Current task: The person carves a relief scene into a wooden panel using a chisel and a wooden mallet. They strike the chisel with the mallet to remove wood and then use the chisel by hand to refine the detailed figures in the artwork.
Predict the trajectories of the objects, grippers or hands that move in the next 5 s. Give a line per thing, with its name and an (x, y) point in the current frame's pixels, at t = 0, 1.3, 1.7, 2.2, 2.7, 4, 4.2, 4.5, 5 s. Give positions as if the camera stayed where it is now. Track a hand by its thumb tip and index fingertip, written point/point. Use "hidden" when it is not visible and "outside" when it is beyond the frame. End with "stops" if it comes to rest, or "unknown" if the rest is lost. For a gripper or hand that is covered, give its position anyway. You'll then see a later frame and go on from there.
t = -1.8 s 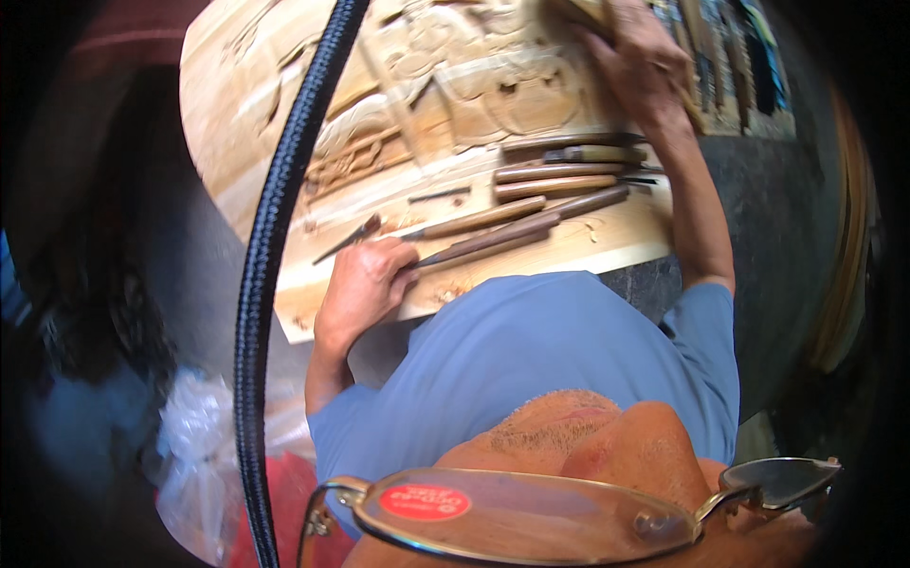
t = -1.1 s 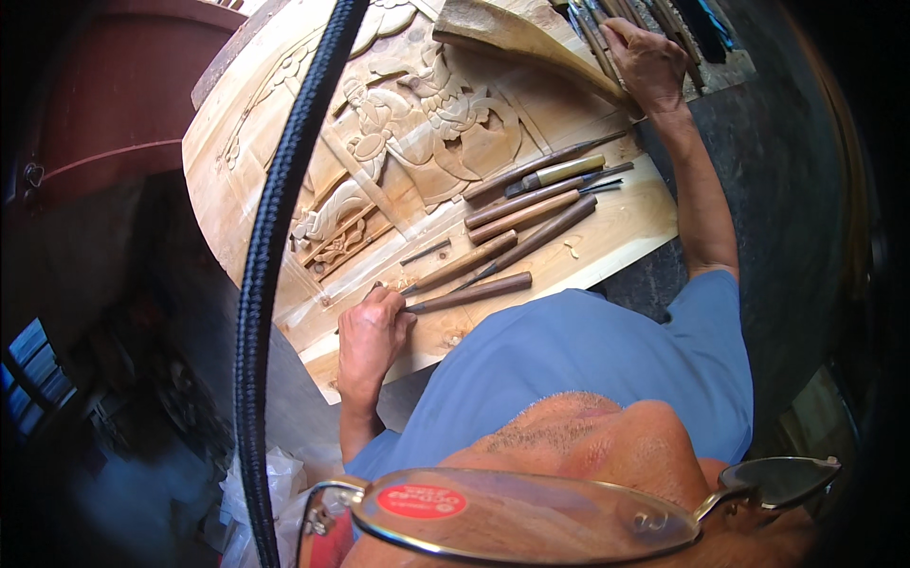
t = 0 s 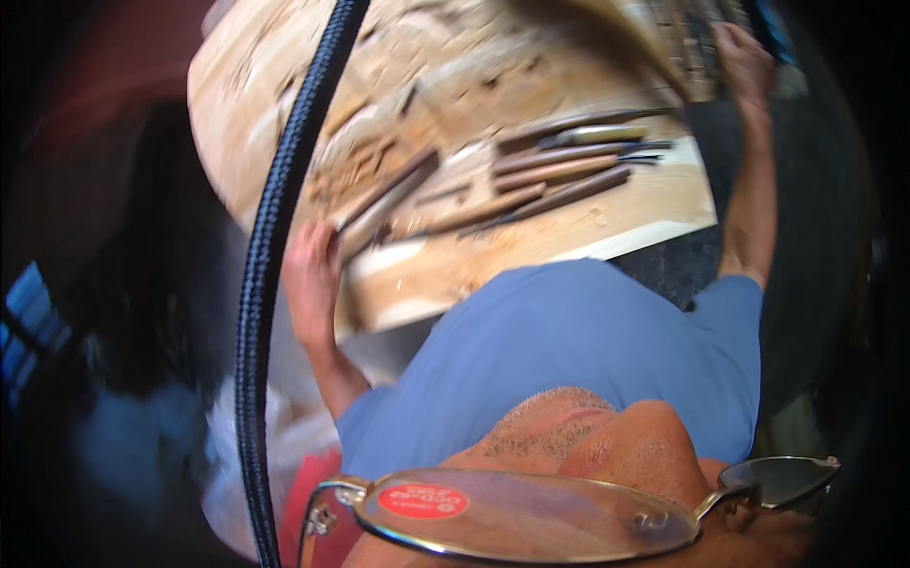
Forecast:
wooden mallet: (597, 28) (597, 28) (597, 28) (597, 28) outside stops
flat chisel with long dark brown handle: (381, 196) (401, 192) (401, 192) (401, 192) (398, 193) hidden hidden hidden (330, 106)
left hand: (335, 235)/(333, 232) (467, 241)/(475, 213) (463, 228)/(465, 208) (416, 227)/(410, 209) (351, 214)/(350, 196) (393, 59)/(374, 50) (396, 58)/(383, 52) (400, 62)/(388, 54) (412, 80)/(405, 62)
right hand: (727, 33)/(728, 28) (682, 72)/(681, 62) (670, 133)/(674, 124) (661, 43)/(665, 10) (597, 17)/outside stops

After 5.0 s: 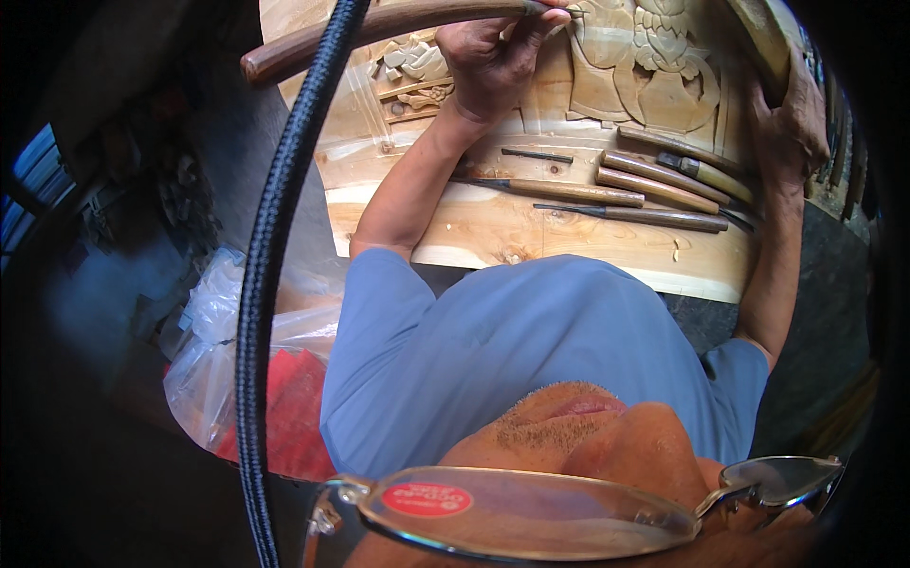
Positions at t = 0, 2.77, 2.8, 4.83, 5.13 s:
wooden mallet: (764, 43) (835, 133) (835, 122) (388, 59) (373, 181)
flat chisel with long dark brown handle: (419, 17) (457, 82) (458, 95) (507, 12) hidden
left hand: (535, 22)/(537, 1) (558, 47)/(574, 15) (556, 46)/(573, 18) (572, 26)/(566, 11) (584, 48)/(569, 13)

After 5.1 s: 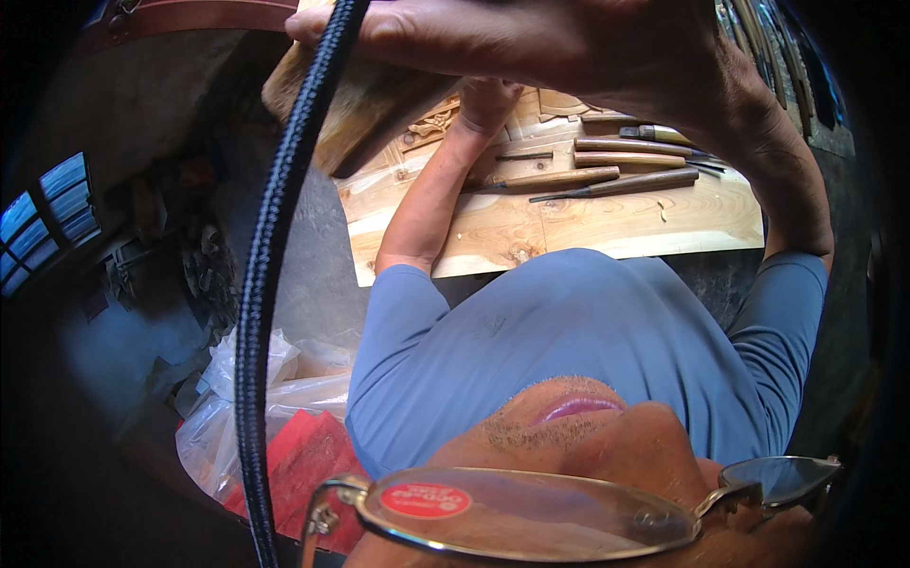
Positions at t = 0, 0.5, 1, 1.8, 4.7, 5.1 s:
wooden mallet: (373, 106) (394, 134) (410, 131) (447, 55) hidden hidden
flat chisel with long dark brown handle: hidden hidden hidden (378, 76) (452, 51) (487, 65)
left hand: (534, 63)/(514, 35) (525, 61)/(509, 40) (506, 45)/(492, 32) (510, 50)/(506, 34) (513, 48)/(512, 36) (521, 58)/(521, 48)
right hand: (393, 59)/outside (391, 87)/outside (404, 49)/outside (511, 19)/outside unknown

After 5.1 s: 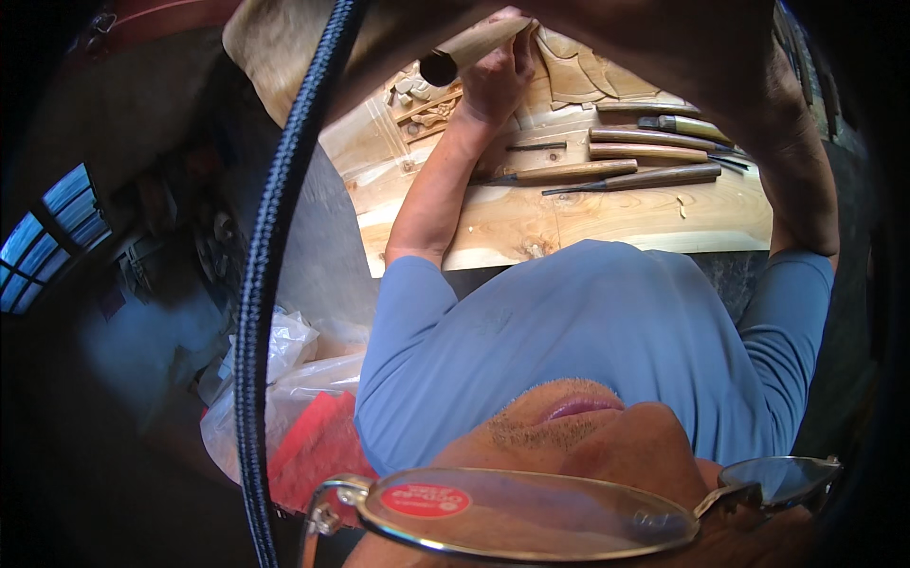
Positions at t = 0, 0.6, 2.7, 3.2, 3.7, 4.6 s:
wooden mallet: hidden hidden hidden hidden (341, 39) (307, 136)
flat chisel with long dark brown handle: (476, 44) hidden (419, 37) (420, 33) (444, 26) hidden
left hand: (515, 34)/(513, 23) (529, 49)/(514, 26) (511, 24)/outside (514, 18)/outside (488, 43)/(481, 23) (509, 38)/(504, 21)

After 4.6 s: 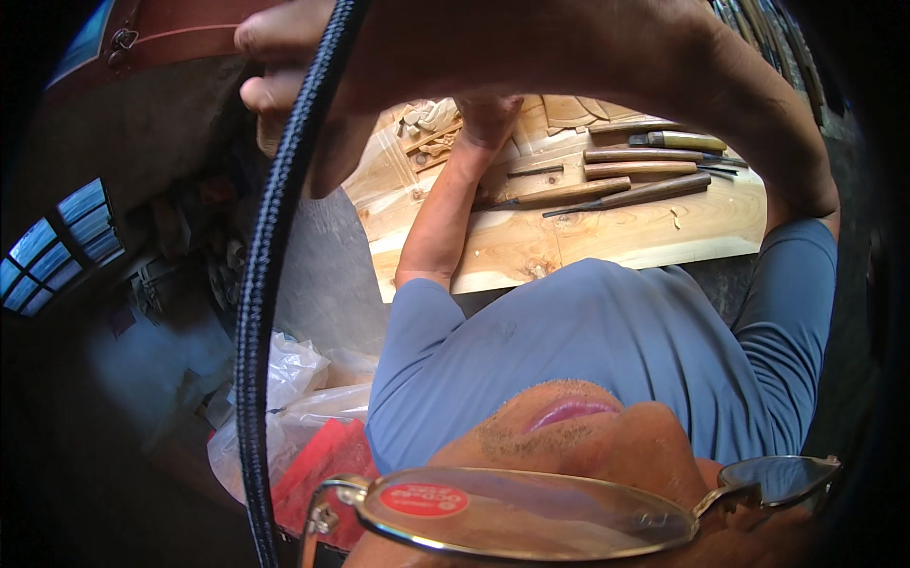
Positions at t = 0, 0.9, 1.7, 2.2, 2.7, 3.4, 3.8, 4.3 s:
wooden mallet: (334, 142) hidden outside outside outside outside outside outside
flat chisel with long dark brown handle: hidden (385, 63) (293, 108) (388, 73) (342, 124) (600, 149) (581, 143) (519, 180)
left hand: (517, 67)/(512, 51) (468, 50)/(463, 39) (470, 42)/(478, 47) (429, 76)/(427, 64) (395, 142)/(385, 122) (571, 176)/(573, 150) (538, 178)/(537, 154) (484, 217)/(484, 196)

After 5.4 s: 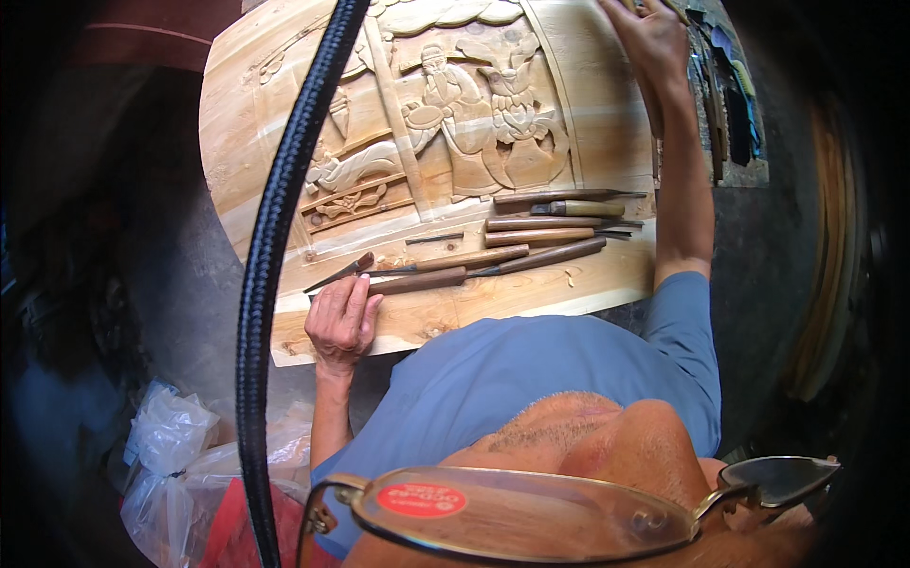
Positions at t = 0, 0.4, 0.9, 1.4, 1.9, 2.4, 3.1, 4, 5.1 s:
gouge with long steel shaft and short wooden handle: hidden hidden hidden outside outside (714, 47) (701, 29) (509, 200) (512, 186)
left hand: (375, 295)/(365, 277) (364, 285)/(358, 272) (371, 271)/(371, 260) (371, 272)/(371, 259) (398, 255)/(403, 239) (436, 235)/(445, 216) (440, 236)/(449, 213) (456, 151)/(476, 125) (468, 160)/(479, 136)
right hand: outside outside outside (634, 6)/(640, 5) (649, 8)/(653, 13) (709, 30)/(698, 27) (700, 23)/(682, 10) (519, 182)/(493, 167) (504, 229)/(522, 187)

